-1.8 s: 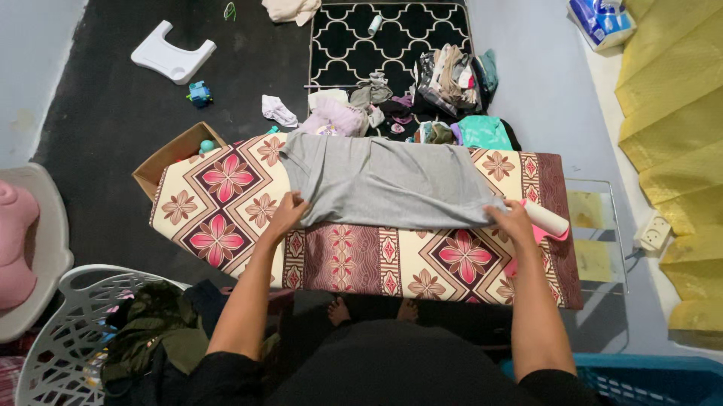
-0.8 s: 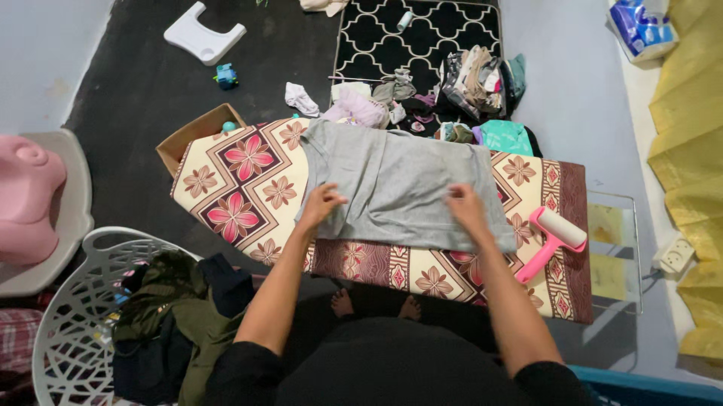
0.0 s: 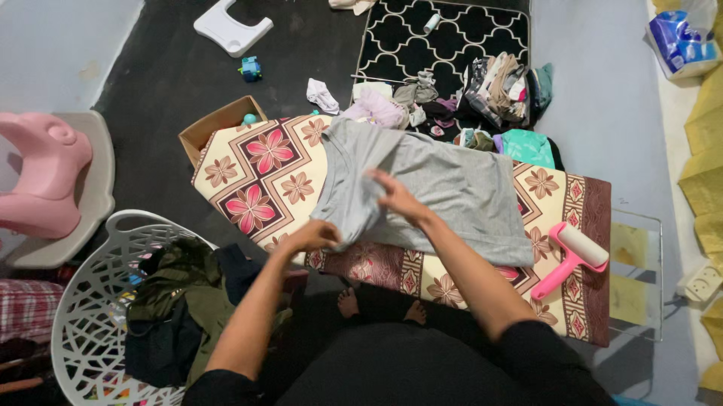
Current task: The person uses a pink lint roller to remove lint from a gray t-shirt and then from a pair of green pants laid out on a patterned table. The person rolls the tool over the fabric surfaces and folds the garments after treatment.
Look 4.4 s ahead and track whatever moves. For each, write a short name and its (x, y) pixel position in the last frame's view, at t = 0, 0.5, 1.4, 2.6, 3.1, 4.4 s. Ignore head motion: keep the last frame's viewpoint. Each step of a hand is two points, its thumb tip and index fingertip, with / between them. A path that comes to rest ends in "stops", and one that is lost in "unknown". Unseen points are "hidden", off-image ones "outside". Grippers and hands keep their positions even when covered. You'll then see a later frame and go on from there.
gray t-shirt: (420, 192) (410, 198) (426, 184) (433, 204) (434, 208) (414, 202)
pink lint roller: (573, 257) (573, 257) (573, 257) (573, 257) (573, 257) (449, 204)
left hand: (334, 245)/(338, 239) (331, 180)/(315, 177) (354, 115)/(354, 108) (331, 216)/(315, 213) (379, 250)/(369, 225) (327, 182)/(314, 185)
right hand: (375, 205)/(365, 182) (458, 194)/(456, 180) (552, 158)/(559, 151) (539, 283)/(533, 277) (566, 284)/(588, 286) (457, 206)/(460, 211)

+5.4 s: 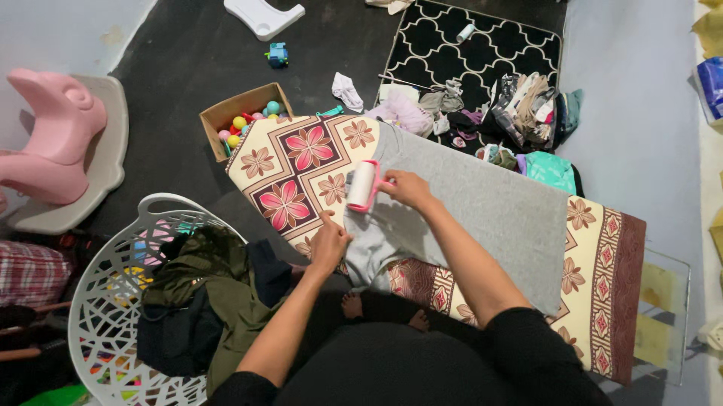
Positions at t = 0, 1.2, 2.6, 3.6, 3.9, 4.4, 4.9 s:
gray t-shirt: (454, 214) (461, 214) (462, 227) stops
pink lint roller: (371, 186) (407, 217) (573, 304) (588, 311) (558, 310) (575, 212) (555, 283)
left hand: (354, 237)/(330, 214) (346, 246)/(329, 227) (436, 261)/(440, 241) (451, 266)/(453, 239) (449, 252)/(422, 213) stops
right hand: (378, 187)/(386, 186) (412, 220)/(420, 216) (579, 310)/(589, 312) (602, 320)/(602, 318) (556, 319)/(549, 318) (573, 215)/(564, 216) (553, 288)/(549, 293)

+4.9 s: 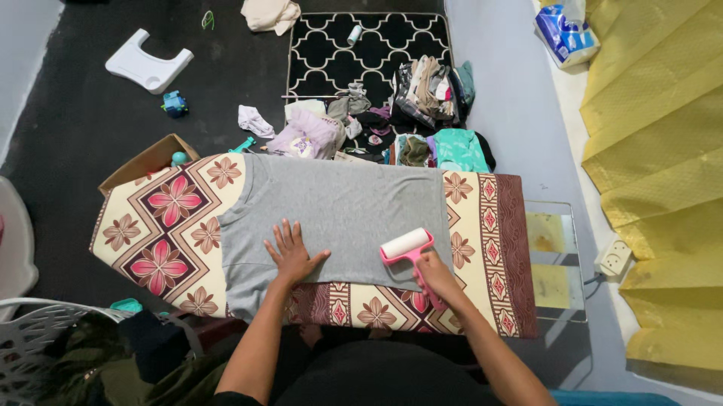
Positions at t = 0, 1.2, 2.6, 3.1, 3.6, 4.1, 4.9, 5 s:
gray t-shirt: (337, 223) (337, 223) (337, 223) (337, 221) (338, 239) (342, 240) stops
pink lint roller: (412, 254) (328, 201) (478, 238) (475, 250) stops
left hand: (329, 254)/(293, 223) (274, 261)/(229, 225) (295, 296)/(298, 252) (280, 263)/(288, 256) (296, 306)/(296, 302) (253, 253)/(234, 244) (254, 287)/(238, 286) (249, 297)/(228, 289)
right hand: (417, 259)/(418, 263) (343, 203)/(344, 208) (469, 247)/(479, 243) (392, 271)/(390, 262) (401, 317)/(400, 314) (424, 273)/(441, 258) (436, 278)/(453, 274) (442, 283)/(456, 278)

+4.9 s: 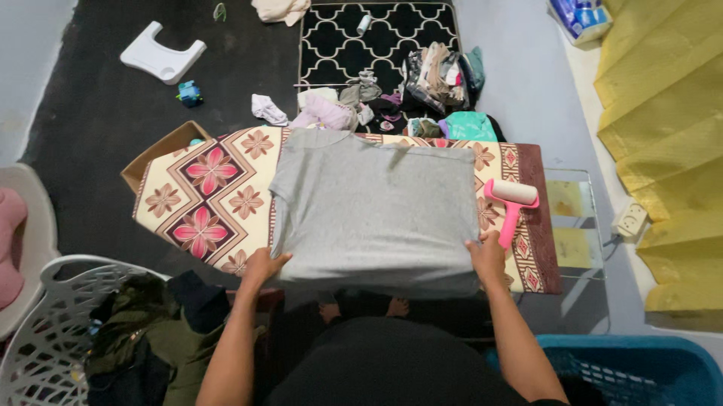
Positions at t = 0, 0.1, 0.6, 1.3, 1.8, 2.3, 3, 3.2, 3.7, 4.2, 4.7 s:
gray t-shirt: (375, 212) (375, 212) (377, 212) (377, 212) (377, 212) (377, 212) (376, 214) (377, 211) (363, 208) stops
pink lint roller: (512, 204) (512, 204) (511, 202) (471, 198) (479, 150) (443, 222) (422, 215) (367, 213) (320, 208) (251, 205) (361, 189)
left hand: (292, 254)/(275, 255) (288, 263)/(266, 258) (322, 224)/(309, 202) (349, 222)/(335, 192) (346, 225)/(333, 196) (287, 229)/(271, 217) (278, 240)/(266, 244) (276, 243)/(257, 242) (243, 238)/(234, 234) (216, 222)/(213, 217) (259, 197)/(252, 191)
right hand: (468, 242)/(485, 238) (474, 246)/(488, 241) (496, 219)/(510, 211) (465, 213)/(469, 214) (479, 161)/(484, 164) (454, 229)/(461, 227) (435, 219)/(443, 211) (382, 218)/(391, 209) (336, 212)/(344, 201) (270, 211)/(277, 201) (386, 196)/(390, 191)

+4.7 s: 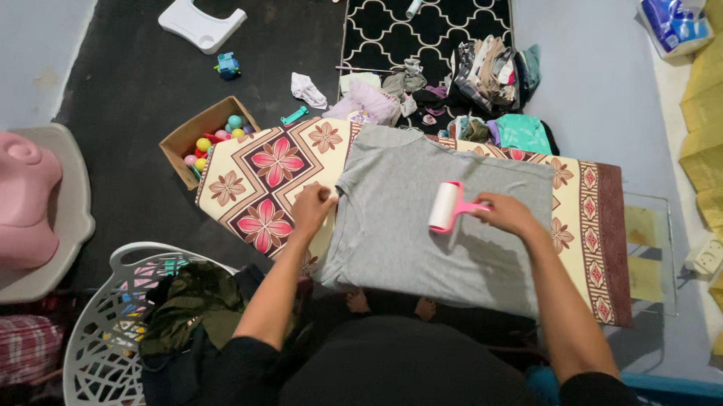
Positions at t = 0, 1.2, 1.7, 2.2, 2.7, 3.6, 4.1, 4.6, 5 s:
pink lint roller: (454, 208) (419, 150) (344, 125) (476, 168) (546, 168) (584, 146) (644, 165) (596, 209) (710, 240)
left hand: (335, 199)/(327, 192) (324, 186)/(319, 171) (323, 187)/(320, 169) (349, 174)/(339, 161) (348, 162)/(341, 159) (380, 173)/(373, 156) (442, 196)/(442, 179) (448, 203)/(451, 187) (452, 210)/(454, 196)
right hand: (472, 214)/(473, 208) (440, 173)/(448, 174) (359, 142)/(367, 143) (478, 184)/(487, 182) (519, 190)/(527, 191) (529, 166)/(535, 161) (554, 174)/(559, 168) (499, 204)/(503, 196) (574, 222)/(579, 216)

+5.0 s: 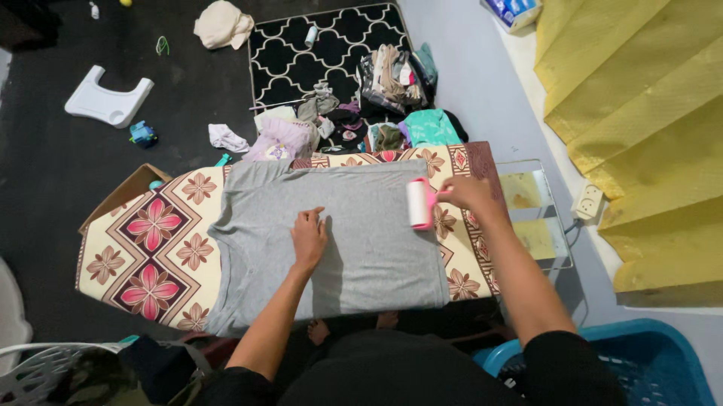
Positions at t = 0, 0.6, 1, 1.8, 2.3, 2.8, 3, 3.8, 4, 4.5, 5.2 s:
gray t-shirt: (328, 240) (336, 235) (335, 239) (306, 208) (226, 73) (318, 198) (317, 202) (320, 215) (318, 215) (314, 213) (326, 206)
pink lint roller: (427, 202) (472, 200) (460, 204) stops
left hand: (323, 222)/(321, 208) (232, 234)/(219, 229) (244, 222)/(236, 236) (151, 149)/(166, 145) (48, 85)/(70, 66) (216, 246)/(213, 242) (210, 255)/(211, 255) (212, 291)/(199, 274) (215, 283)/(197, 265) (259, 253)/(222, 231) (263, 256)/(235, 233)
right hand: (437, 202)/(444, 195) (463, 215)/(484, 207) (411, 221)/(435, 206) (439, 135)/(434, 136) (439, 87)/(433, 60) (418, 209)/(423, 210) (421, 224)/(432, 222) (431, 252)/(449, 241) (436, 250)/(445, 228) (267, 198)/(254, 188) (283, 175)/(287, 166)

